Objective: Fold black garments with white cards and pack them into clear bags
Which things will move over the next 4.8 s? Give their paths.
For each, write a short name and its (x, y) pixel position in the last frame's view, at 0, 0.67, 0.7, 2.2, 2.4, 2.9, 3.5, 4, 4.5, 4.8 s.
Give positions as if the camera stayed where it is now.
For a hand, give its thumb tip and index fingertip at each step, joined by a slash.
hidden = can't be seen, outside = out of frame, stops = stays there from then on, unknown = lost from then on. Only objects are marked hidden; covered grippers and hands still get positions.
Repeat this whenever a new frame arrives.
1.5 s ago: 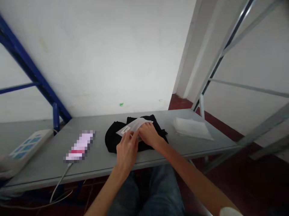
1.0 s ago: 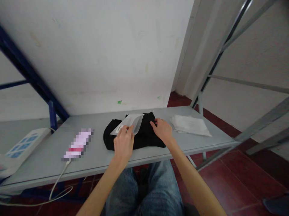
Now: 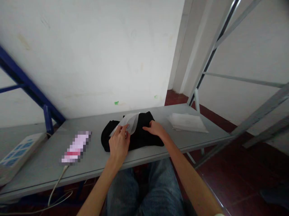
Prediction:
clear plastic bag: (126, 123) (127, 123) (127, 123) (129, 121) (134, 120) (138, 125) (138, 126) (140, 126) (138, 125) (137, 125)
black garment: (144, 122) (145, 122) (145, 122) (143, 125) (142, 125) (139, 129) (138, 129) hidden hidden hidden
left hand: (126, 132)/(128, 125) (127, 132)/(129, 126) (127, 131)/(129, 126) (131, 134)/(133, 125) (133, 132)/(138, 124) (127, 134)/(133, 129) (133, 136)/(133, 133) (139, 136)/(141, 129) (147, 132)/(148, 133) (150, 133)/(151, 133)
right hand: (143, 128)/(149, 127) (143, 123)/(147, 122) (143, 123)/(147, 122) (148, 124)/(148, 120) (142, 124)/(146, 119) (143, 138)/(144, 134) (145, 134)/(146, 132) (157, 136)/(154, 131) (154, 130)/(152, 129) (153, 131)/(151, 132)

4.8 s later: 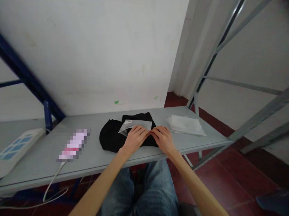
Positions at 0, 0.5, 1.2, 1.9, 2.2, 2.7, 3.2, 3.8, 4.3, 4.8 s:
clear plastic bag: (136, 125) (141, 126) (140, 131) (137, 123) (137, 120) stops
left hand: (148, 134)/(149, 134) (131, 132)/(134, 132) (129, 143)/(130, 141) (125, 132)/(127, 131) (125, 129)/(127, 128) (131, 143)/(128, 131) (132, 145)/(128, 133) stops
right hand: (151, 132)/(149, 132) (161, 129)/(157, 130) (141, 145)/(141, 132) (139, 129)/(139, 121) (139, 127)/(138, 118) (142, 143)/(143, 132) stops

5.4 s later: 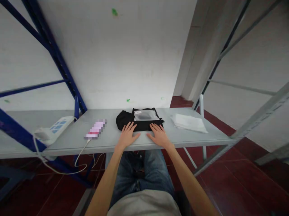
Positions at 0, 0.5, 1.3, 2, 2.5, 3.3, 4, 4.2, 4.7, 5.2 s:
clear plastic bag: (145, 115) (145, 115) (145, 115) (146, 118) (151, 113) (164, 110) stops
left hand: (139, 133)/(137, 125) (139, 133)/(137, 125) (139, 133)/(137, 126) (138, 135)/(136, 130) (138, 135)/(137, 130) (138, 135)/(137, 130) (134, 112)/(133, 110) (134, 113)/(134, 112) (130, 118)/(133, 115) (123, 116)/(121, 115)
right hand: (147, 133)/(149, 125) (147, 134)/(149, 125) (148, 133)/(149, 125) (140, 123)/(140, 115) (148, 116)/(149, 111) (163, 112)/(162, 107) (156, 113)/(154, 112) (157, 112)/(154, 111) (161, 119)/(158, 119) (158, 126)/(152, 122)

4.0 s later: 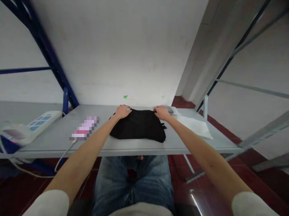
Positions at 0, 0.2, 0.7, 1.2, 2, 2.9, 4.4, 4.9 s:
black garment: (143, 116) (143, 115) (143, 116) (140, 120) (141, 121) (141, 119) (145, 121) (139, 122)
left hand: (132, 110)/(130, 109) (131, 112)/(131, 110) (126, 117)/(130, 115) (117, 114)/(116, 113) (117, 139)/(121, 129) (118, 119)/(114, 118) (147, 122)/(147, 119) (128, 137)/(128, 140)
right hand: (155, 113)/(154, 112) (156, 113)/(154, 111) (161, 121)/(158, 120) (157, 129)/(151, 124) (166, 143)/(161, 138) (161, 119)/(159, 119) (152, 123)/(153, 116) (122, 121)/(129, 114)

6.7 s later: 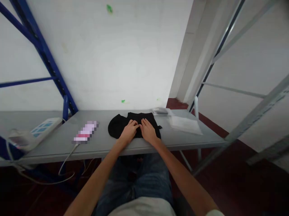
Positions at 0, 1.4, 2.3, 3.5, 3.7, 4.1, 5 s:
clear plastic bag: (185, 124) (145, 125) (132, 126) (137, 124) (137, 125) (136, 124) (132, 123)
left hand: (135, 129)/(140, 128) (130, 138)/(130, 128) (134, 137)/(135, 130) (122, 131)/(121, 131) (124, 132)/(124, 131) (125, 134)/(126, 135) (128, 136)/(131, 135)
right hand: (141, 125)/(141, 120) (140, 133)/(136, 132) (143, 133)/(139, 132) (152, 126)/(149, 127) (150, 127)/(147, 128) (152, 128)/(145, 125) (132, 133)/(132, 126)

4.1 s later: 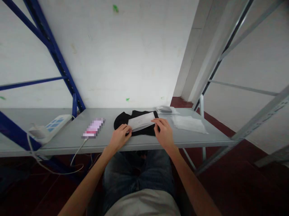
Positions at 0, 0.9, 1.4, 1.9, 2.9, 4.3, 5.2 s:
black garment: (144, 114) (144, 114) (144, 114) (148, 118) (149, 118) (145, 121) (143, 120)
clear plastic bag: (141, 121) (137, 120) (138, 117) (131, 116) (131, 118) (142, 115) (142, 117)
left hand: (130, 130)/(131, 132) (133, 132)/(136, 132) (134, 126)/(137, 122) (131, 121)/(133, 117) (133, 123)/(136, 119) (136, 125)/(141, 120) (138, 122)/(139, 123)
right hand: (156, 125)/(150, 122) (136, 130)/(137, 123) (151, 117)/(151, 116) (146, 122)/(151, 123) (151, 119)/(152, 119) (144, 120)/(144, 120) (148, 123)/(147, 123)

